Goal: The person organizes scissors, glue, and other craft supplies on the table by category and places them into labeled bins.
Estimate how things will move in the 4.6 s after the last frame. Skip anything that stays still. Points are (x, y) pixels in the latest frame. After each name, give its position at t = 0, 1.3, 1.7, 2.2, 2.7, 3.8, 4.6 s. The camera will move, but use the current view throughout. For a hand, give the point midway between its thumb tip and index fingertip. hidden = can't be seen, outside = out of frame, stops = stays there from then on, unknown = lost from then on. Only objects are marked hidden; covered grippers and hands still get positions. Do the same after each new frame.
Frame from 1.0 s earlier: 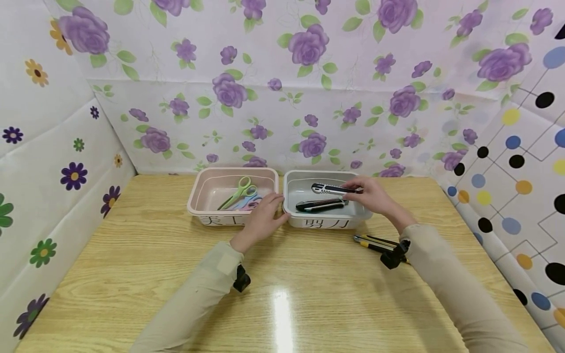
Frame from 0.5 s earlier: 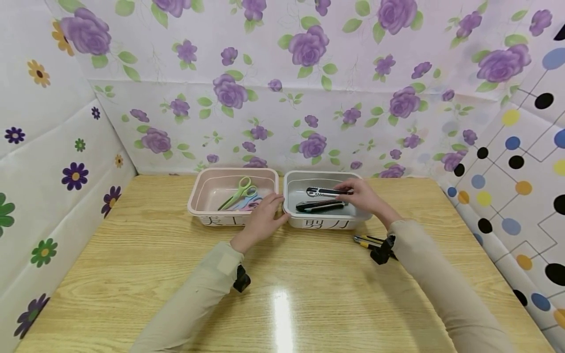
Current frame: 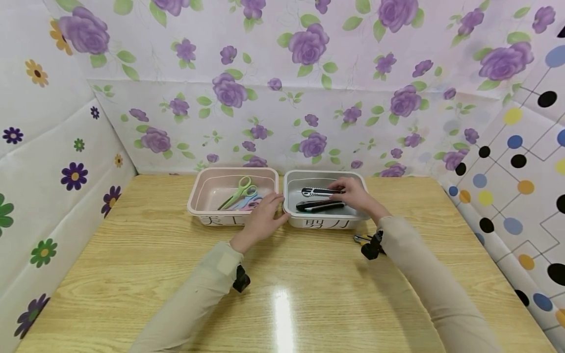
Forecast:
black and silver utility knife: (323, 192) (313, 198) stops
right hand: (324, 193) (327, 186) (335, 184) (358, 194) (386, 214) (394, 250) (393, 248)

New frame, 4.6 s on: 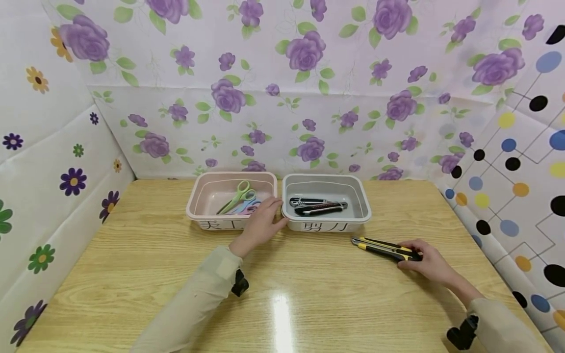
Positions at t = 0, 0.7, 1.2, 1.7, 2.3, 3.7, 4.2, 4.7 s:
yellow and black utility knife: (386, 250) (391, 243) (386, 237) (374, 215) (356, 197) (331, 200) (327, 205) hidden
right hand: (391, 251) (396, 243) (392, 236) (380, 213) (361, 196) (339, 198) (335, 201) unknown

